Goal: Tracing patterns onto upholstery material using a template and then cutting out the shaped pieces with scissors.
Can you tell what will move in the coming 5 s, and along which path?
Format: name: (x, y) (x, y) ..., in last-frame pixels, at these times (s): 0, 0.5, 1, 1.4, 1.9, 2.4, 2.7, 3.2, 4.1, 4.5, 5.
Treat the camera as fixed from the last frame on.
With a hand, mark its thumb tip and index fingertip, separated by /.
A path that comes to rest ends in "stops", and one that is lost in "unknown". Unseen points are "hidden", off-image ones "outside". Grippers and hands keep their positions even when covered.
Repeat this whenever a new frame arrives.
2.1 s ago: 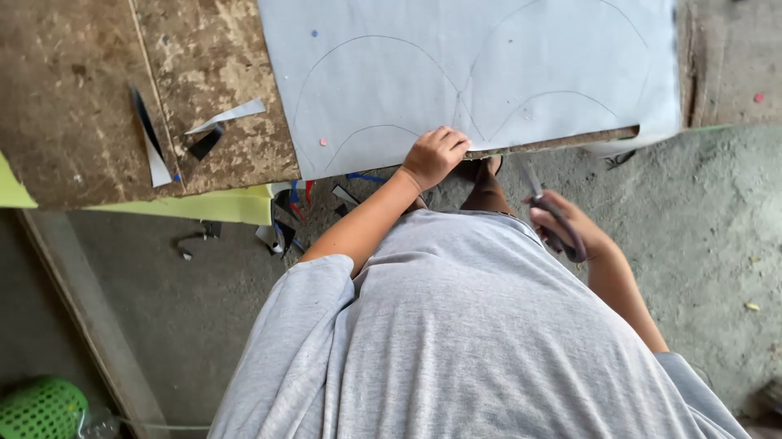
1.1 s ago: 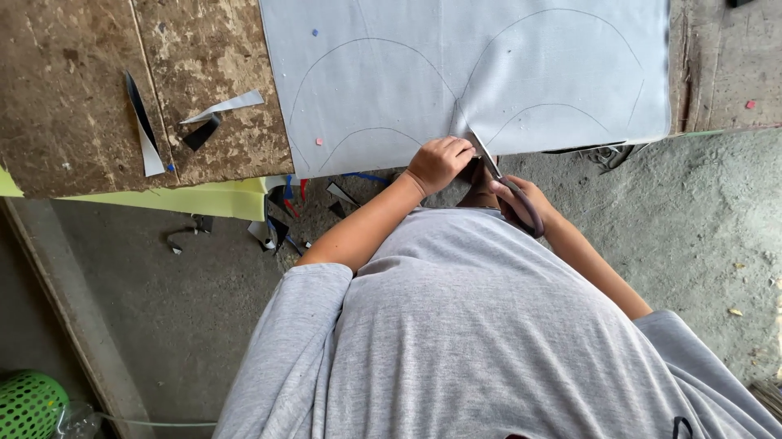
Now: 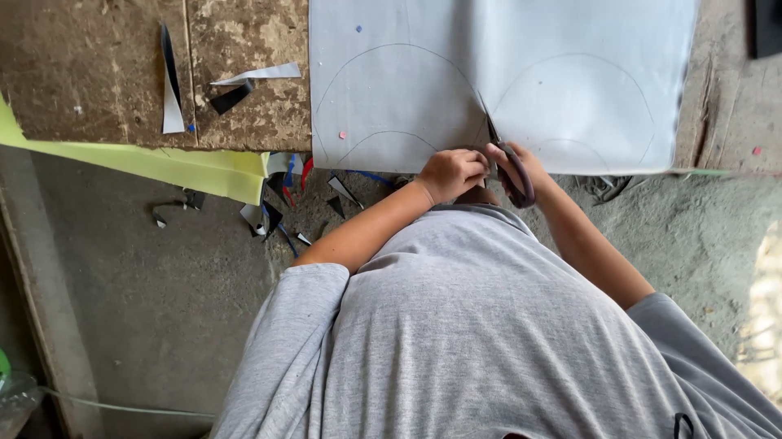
scissors with dark handles: (502, 152) (492, 135) (482, 108) (470, 87) (455, 70) (436, 53) (422, 37) (393, 34) (339, 37) (321, 53) (306, 98)
large grey upholstery sheet: (495, 79) (495, 53) (500, 29) (493, 19) (466, 6) outside outside outside outside outside outside
left hand: (486, 173)/(480, 174) (468, 157)/(468, 152) (463, 156)/(466, 158) (461, 167)/(464, 171) (457, 182)/(457, 185) (460, 195)/(455, 198) (462, 199)/(456, 202) (468, 180)/(467, 180) (453, 161)/(455, 159) stops
right hand: (487, 143)/(495, 164) (475, 127)/(487, 150) (462, 101)/(472, 120) (449, 89)/(466, 102) (436, 77)/(457, 85) (420, 66)/(440, 70) (409, 60)/(429, 57) (388, 58)/(410, 48) (349, 59)/(353, 55) (333, 74)/(337, 68) (316, 126)/(319, 106)

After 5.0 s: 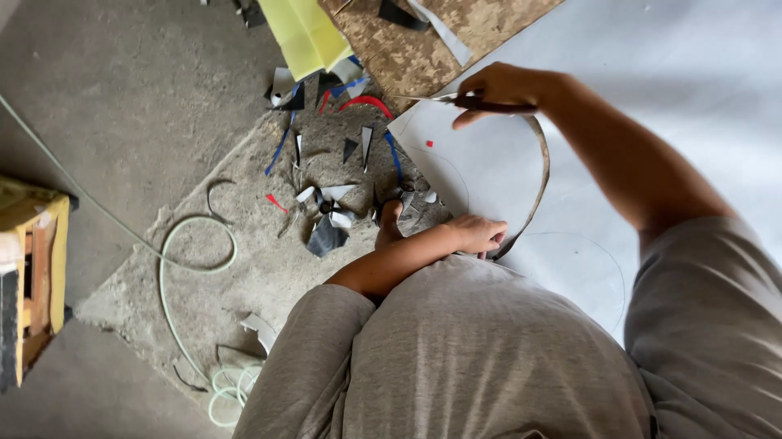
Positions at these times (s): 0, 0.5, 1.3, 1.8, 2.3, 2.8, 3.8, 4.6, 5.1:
scissors with dark handles: (470, 102) (643, 292) (597, 377) (585, 367) (575, 360) (581, 364) (599, 372) (566, 397) (574, 372)
large grey upholstery sheet: (648, 116) (751, 208) stops
arch-shaped grey and black upholstery piece: hidden (482, 175) (687, 293) (665, 247) (604, 244) (603, 253) (607, 277) (596, 293) (598, 283)
left hand: (495, 245)/(494, 244) (504, 133)/(509, 100) (708, 256)/(701, 236) (635, 267)/(635, 248) (563, 288)/(557, 273) (558, 293)/(550, 280) (554, 309)/(548, 300) (578, 226)/(603, 231) (569, 329)/(582, 323)
right hand: (454, 129)/(469, 116) (644, 284)/(624, 276) (609, 370)/(592, 356) (590, 352)/(566, 359) (602, 352)/(568, 340) (607, 356)/(571, 345) (624, 365)/(585, 357) (580, 386)/(538, 387) (590, 365)/(561, 355)

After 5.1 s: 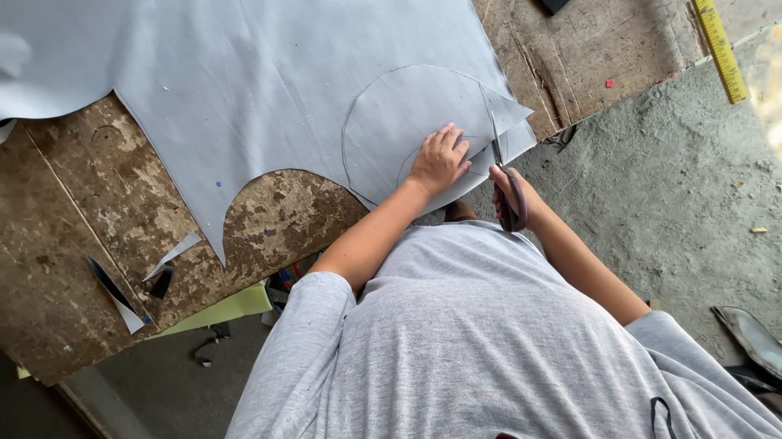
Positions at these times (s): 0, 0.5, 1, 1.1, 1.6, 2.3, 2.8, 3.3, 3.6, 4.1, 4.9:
scissors with dark handles: (503, 177) (503, 174) (501, 177) (501, 177) (504, 172) (541, 143) (526, 147) (503, 161) (492, 188) (489, 188) (498, 196)
arch-shaped grey and black upholstery piece: (422, 128) (416, 132) (417, 135) (416, 135) (419, 137) (428, 140) (407, 113) (418, 115) (399, 111) (408, 98) (395, 101)
left hand: (470, 161)/(465, 146) (465, 165)/(466, 162) (468, 174)/(468, 168) (466, 174)/(468, 169) (469, 179)/(472, 175) (387, 117)/(364, 102) (354, 128)/(353, 113) (390, 136)/(375, 125) (389, 137)/(360, 121) (390, 131)/(366, 101) (367, 127)/(329, 84)
right hand: (490, 164)/(488, 182) (487, 165)/(492, 182) (484, 170)/(491, 186) (487, 170)/(492, 187) (490, 160)/(493, 179) (544, 124)/(522, 144) (528, 129)/(506, 146) (498, 147)/(484, 166) (475, 193)/(482, 202) (481, 196)/(474, 201) (490, 222)/(480, 200)

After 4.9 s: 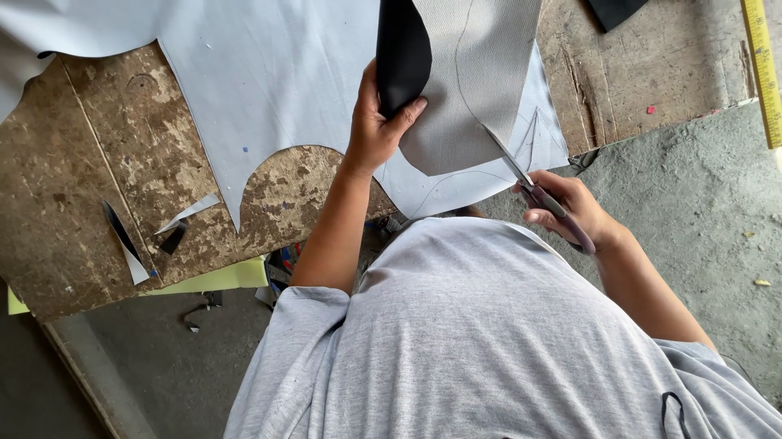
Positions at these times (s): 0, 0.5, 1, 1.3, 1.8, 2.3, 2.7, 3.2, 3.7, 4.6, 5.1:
scissors with dark handles: (538, 193) (534, 192) (526, 190) (521, 190) (517, 193) (519, 194) (519, 186) (518, 167) (527, 177) (550, 180) (542, 163)
arch-shaped grey and black upholstery piece: (455, 79) (466, 82) (482, 86) (474, 87) (488, 91) (499, 94) (487, 86) (471, 75) (488, 76) (503, 103) (480, 102)
left hand: (421, 101)/(393, 52) (424, 118)/(393, 65) (432, 137)/(404, 86) (431, 141)/(399, 93) (440, 151)/(412, 106) (451, 161)/(422, 114) (453, 171)/(428, 125) (464, 176)/(454, 143) (431, 135)/(405, 91) (472, 178)/(432, 126) (471, 192)/(439, 141)
right hand: (526, 217)/(516, 195) (525, 224)/(512, 192) (509, 227)/(492, 170) (503, 227)/(491, 186) (505, 240)/(489, 178) (500, 237)/(493, 178) (490, 233)/(481, 154) (505, 203)/(499, 159) (508, 221)/(502, 161) (534, 212)/(538, 125) (527, 178)/(520, 120)

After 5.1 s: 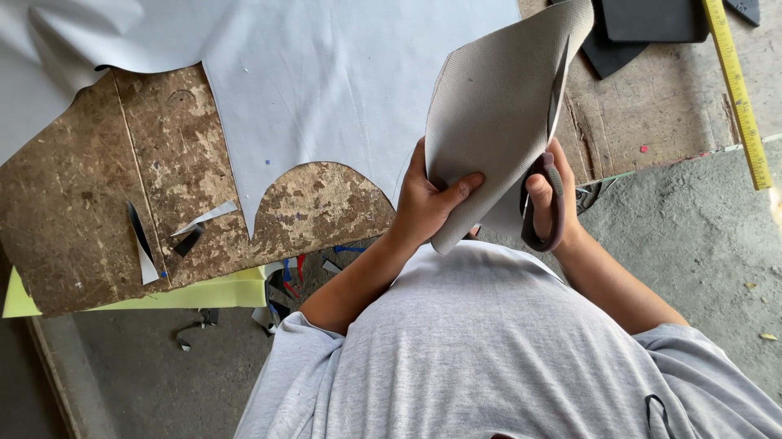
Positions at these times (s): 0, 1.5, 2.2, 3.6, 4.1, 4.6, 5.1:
scissors with dark handles: (546, 168) (655, 115) (515, 266) (523, 250) (531, 249) (533, 240) (539, 218)
large grey upholstery sheet: (312, 67) (312, 67) (312, 67) (555, 51) (512, 48) (502, 42) (480, 16)
arch-shaped grey and black upholstery piece: (491, 116) (535, 42) stops
grey upholstery offcut: hidden (454, 136) (471, 130) hidden hidden hidden hidden
left hand: (481, 189)/(453, 143) (474, 169)/(480, 136) (458, 138)/(471, 126) (562, 200)/(581, 190) (526, 208)/(528, 210) stops
right hand: (533, 179)/(527, 132) (647, 98)/(655, 93) (510, 261)/(500, 262) (520, 244)/(511, 243) (522, 246)/(516, 246) (526, 231)/(517, 242) (532, 206)/(524, 220)

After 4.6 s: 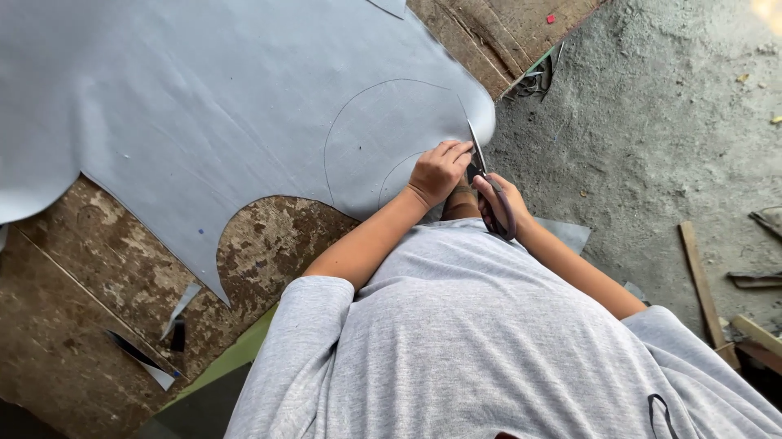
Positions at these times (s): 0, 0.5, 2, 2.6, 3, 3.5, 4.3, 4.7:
scissors with dark handles: (486, 183) (480, 159) (474, 101) (445, 90) (427, 78) (406, 76) (361, 85) (332, 99)
large grey upholstery sheet: (238, 98) (236, 111) (248, 128) (249, 132) (252, 136) (253, 146) (273, 148) (278, 143)
left hand: (465, 153)/(467, 157) (464, 153)/(462, 154) (446, 124)/(444, 104) (440, 136)/(440, 114) (442, 139)/(442, 119) (442, 146)/(446, 125) (455, 144)/(460, 126) (454, 144)/(465, 125)
right hand: (474, 178)/(473, 191) (466, 153)/(468, 168) (451, 114)/(469, 115) (429, 107)/(445, 106) (416, 99)/(430, 95) (400, 99)/(410, 93) (367, 103)/(366, 101) (344, 118)/(348, 111)

